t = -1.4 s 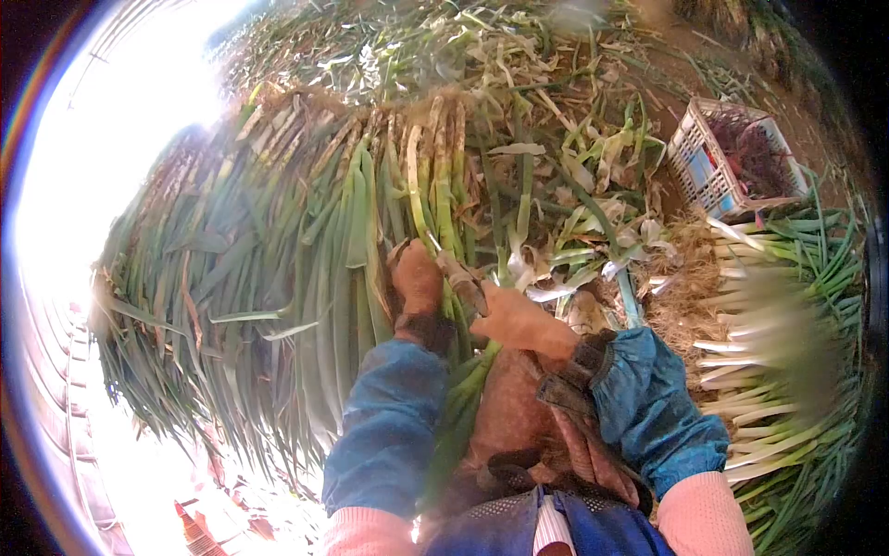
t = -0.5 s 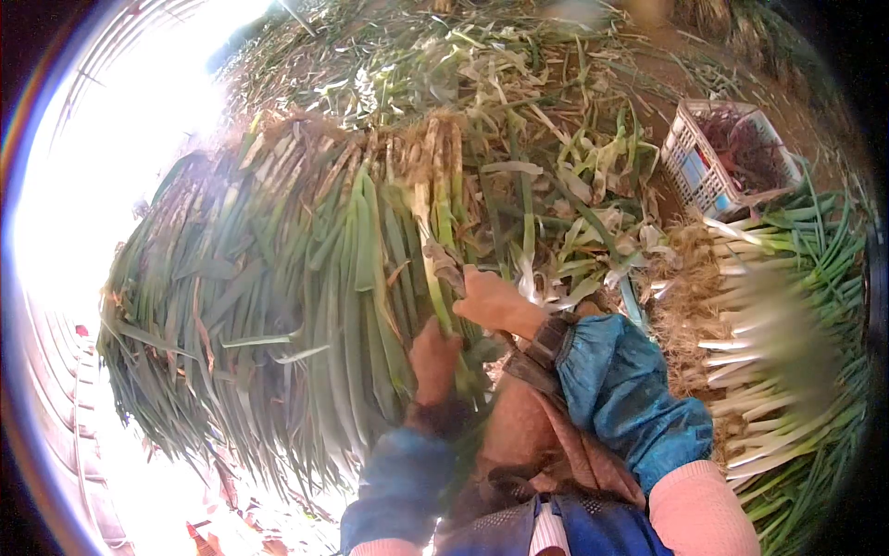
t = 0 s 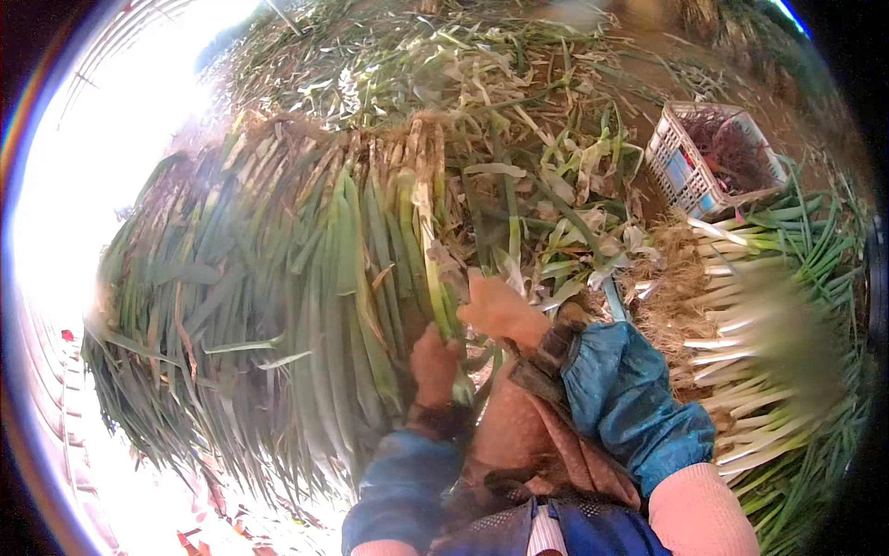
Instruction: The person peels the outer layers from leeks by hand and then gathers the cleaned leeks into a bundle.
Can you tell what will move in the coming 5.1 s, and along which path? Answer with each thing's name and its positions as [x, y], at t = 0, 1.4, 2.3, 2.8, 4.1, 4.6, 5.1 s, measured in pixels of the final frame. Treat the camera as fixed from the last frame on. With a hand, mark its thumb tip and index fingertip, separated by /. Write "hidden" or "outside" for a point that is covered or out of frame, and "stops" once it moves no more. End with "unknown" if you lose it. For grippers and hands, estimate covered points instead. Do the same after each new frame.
metal air peeling gun: [450, 270] [442, 253] [457, 263] [452, 270] [470, 246] [461, 266] [456, 250]
leek: hidden hidden [431, 251] [425, 251] [447, 258] [455, 319] [446, 322]
left hand: [454, 342]/[438, 326] [452, 359]/[446, 345] [413, 233]/[410, 226] [407, 244]/[400, 227] [456, 290]/[438, 288] [463, 344]/[458, 342] [461, 355]/[460, 350]
right hand: [466, 309]/[479, 290] [459, 296]/[474, 276] [468, 296]/[477, 283] [464, 303]/[475, 289] [481, 287]/[495, 273] [485, 306]/[495, 290] [471, 285]/[482, 266]

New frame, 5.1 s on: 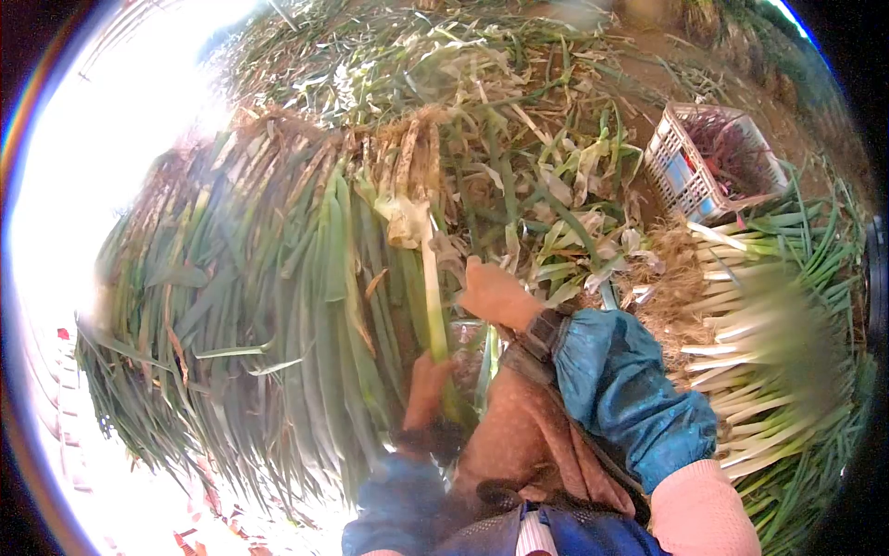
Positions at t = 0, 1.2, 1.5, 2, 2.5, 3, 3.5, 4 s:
metal air peeling gun: [450, 256] [450, 270] [449, 248] [452, 249] [430, 258] [454, 237] [434, 251] [441, 244]
leek: [438, 341] [438, 346] [438, 343] [516, 263] stops
leek: hidden hidden hidden hidden [408, 268] [420, 234] [417, 280] [416, 299]
left hand: [454, 364]/[454, 359] [452, 370]/[456, 365] [446, 370]/[450, 365] [450, 288]/[433, 281] [419, 285]/[409, 275] [423, 225]/[411, 221] [431, 298]/[412, 299] [430, 323]/[411, 314]
right hand: [466, 293]/[477, 273] [474, 312]/[485, 293] [469, 284]/[478, 267] [470, 292]/[485, 269] [442, 293]/[455, 280] [461, 276]/[479, 262] [451, 291]/[465, 279] [453, 283]/[470, 264]

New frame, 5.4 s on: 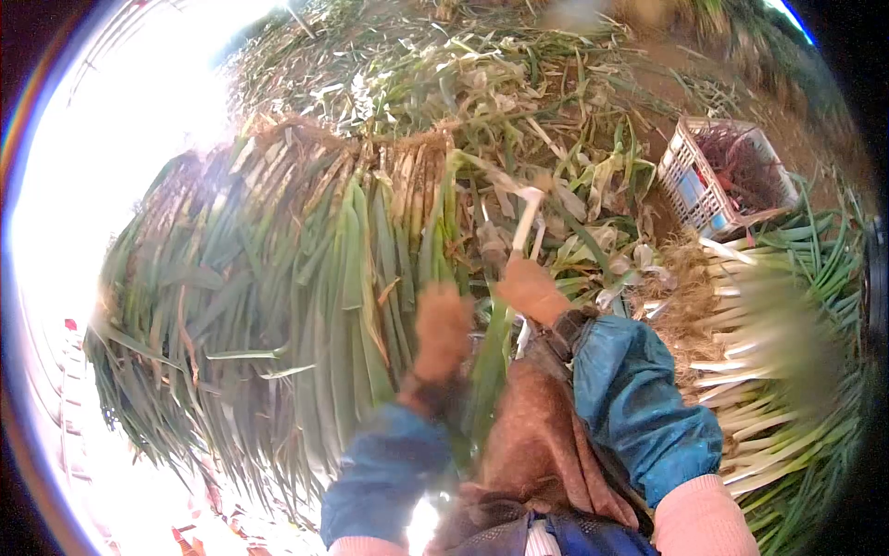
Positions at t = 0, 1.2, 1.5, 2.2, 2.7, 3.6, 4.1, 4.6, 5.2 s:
metal air peeling gun: [492, 246] [474, 264] [467, 273] [462, 271] [469, 265] [466, 279] [463, 268] [460, 277] [449, 270]
leek: hidden [454, 304] [454, 321] [491, 305] [492, 267] stops
leek: hidden hidden hidden hidden [432, 243] [438, 256] [433, 249] [435, 308] [441, 348]
left hand: [464, 301]/[451, 294] [462, 334]/[444, 328] [462, 352]/[449, 343] [492, 373]/[485, 353] [442, 256]/[433, 256] [430, 265]/[432, 264] [443, 261]/[434, 265] [447, 330]/[436, 320] [452, 376]/[439, 358]
right hand: [500, 284]/[517, 270] [488, 300]/[499, 283] [486, 313]/[498, 297] [486, 311]/[494, 288] [484, 306]/[497, 289] [482, 316]/[490, 303] [479, 305]/[489, 293] [478, 315]/[491, 299] [462, 308]/[474, 294]

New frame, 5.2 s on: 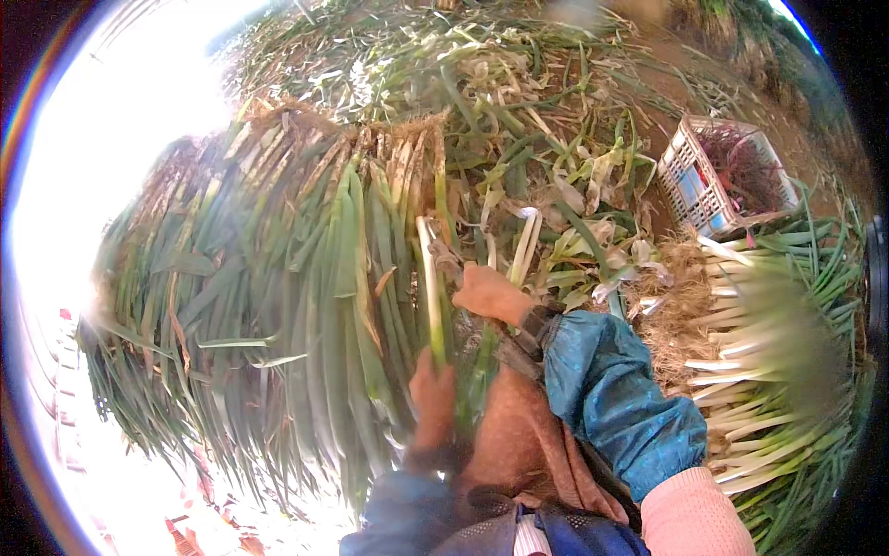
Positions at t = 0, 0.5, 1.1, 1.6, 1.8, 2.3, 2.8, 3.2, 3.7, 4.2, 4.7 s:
metal air peeling gun: [446, 260] [481, 246] [468, 255] [467, 278] [464, 281] [463, 275] [464, 270] [455, 260] [469, 247] [445, 249] [439, 282]
leek: [438, 341] [492, 302] [485, 258] [485, 258] [485, 258] [485, 258] [485, 258] [485, 258] hidden hidden hidden
leek: hidden hidden [441, 221] [441, 247] [438, 250] [438, 261] [445, 307] [450, 329] [464, 290] [478, 262] [478, 262]
leek: hidden hidden hidden hidden hidden hidden hidden hidden hidden [397, 249] [426, 288]
left hand: [446, 368]/[433, 349] [490, 314]/[489, 307] [448, 242]/[435, 241] [448, 267]/[437, 266] [443, 273]/[433, 270] [440, 284]/[432, 279] [458, 337]/[446, 328] [462, 363]/[450, 351] [468, 324]/[452, 308] [400, 275]/[395, 272] [436, 368]/[426, 355]
right hand: [458, 299]/[470, 285] [494, 287]/[507, 268] [479, 291]/[494, 282] [479, 317]/[494, 301] [479, 321]/[490, 309] [477, 321]/[491, 303] [476, 311]/[490, 292] [467, 294]/[479, 285] [477, 290]/[493, 273] [462, 293]/[475, 270] [459, 320]/[469, 298]

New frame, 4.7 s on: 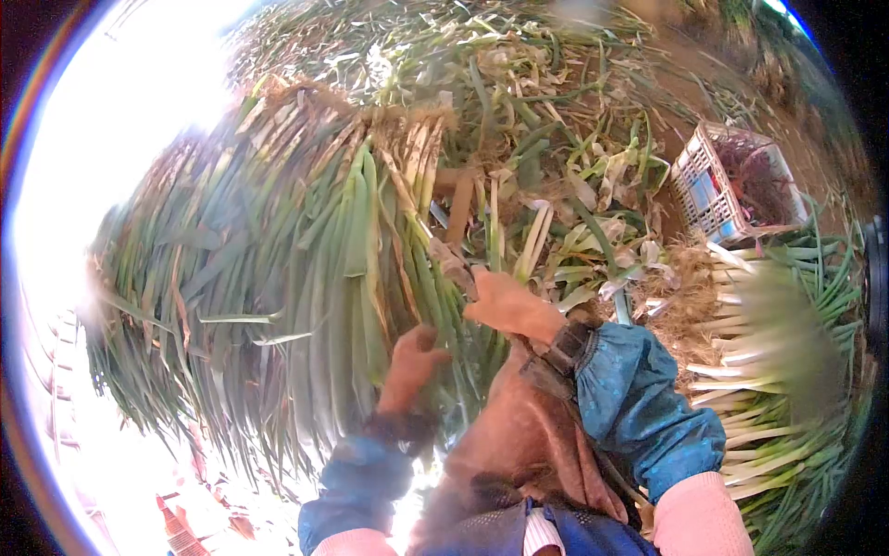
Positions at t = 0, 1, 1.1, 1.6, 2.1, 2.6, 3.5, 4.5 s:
metal air peeling gun: [451, 265] [469, 265] [471, 267] [442, 273] [451, 263] [449, 237] [439, 240] [418, 263]
leek: [438, 271] [446, 257] [447, 260] [430, 285] [433, 283] [434, 293] [447, 315] [516, 272]
leek: hidden hidden hidden hidden hidden [370, 227] [370, 227] [376, 258]
left hand: [442, 354]/[432, 340] [450, 251]/[439, 261] [449, 254]/[442, 255] [439, 300]/[441, 287] [438, 302]/[437, 285] [436, 313]/[430, 295] [451, 335]/[440, 312] [386, 313]/[385, 310]
right hand: [470, 306]/[481, 284] [484, 307]/[492, 287] [484, 310]/[491, 288] [462, 312]/[471, 288] [466, 303]/[479, 284] [454, 268]/[470, 254] [453, 273]/[467, 259] [438, 301]/[451, 277]

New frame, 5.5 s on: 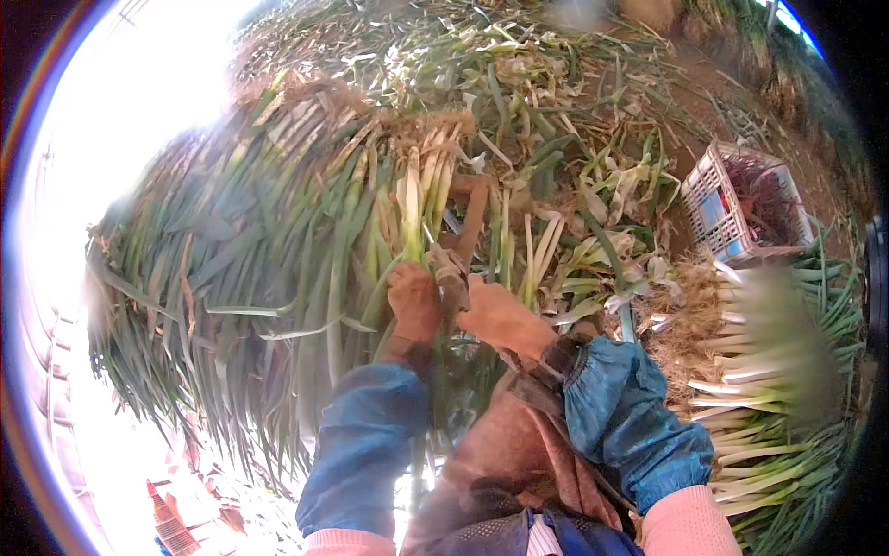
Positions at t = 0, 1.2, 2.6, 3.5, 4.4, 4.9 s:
metal air peeling gun: [450, 277] [475, 257] [438, 289] [442, 300] [432, 293] [424, 279]
leek: [413, 253] [437, 210] [503, 285] stops
leek: hidden hidden [398, 268] [402, 275] [394, 311] [402, 343]
left hand: [418, 281]/[411, 273] [444, 230]/[427, 209] [415, 314]/[409, 310] [424, 312]/[421, 310] [407, 340]/[388, 317] [416, 373]/[395, 343]
right hand: [467, 313]/[479, 296] [494, 314]/[510, 281] [458, 333]/[470, 308] [459, 343]/[469, 322] [454, 336]/[469, 312] [446, 323]/[460, 300]

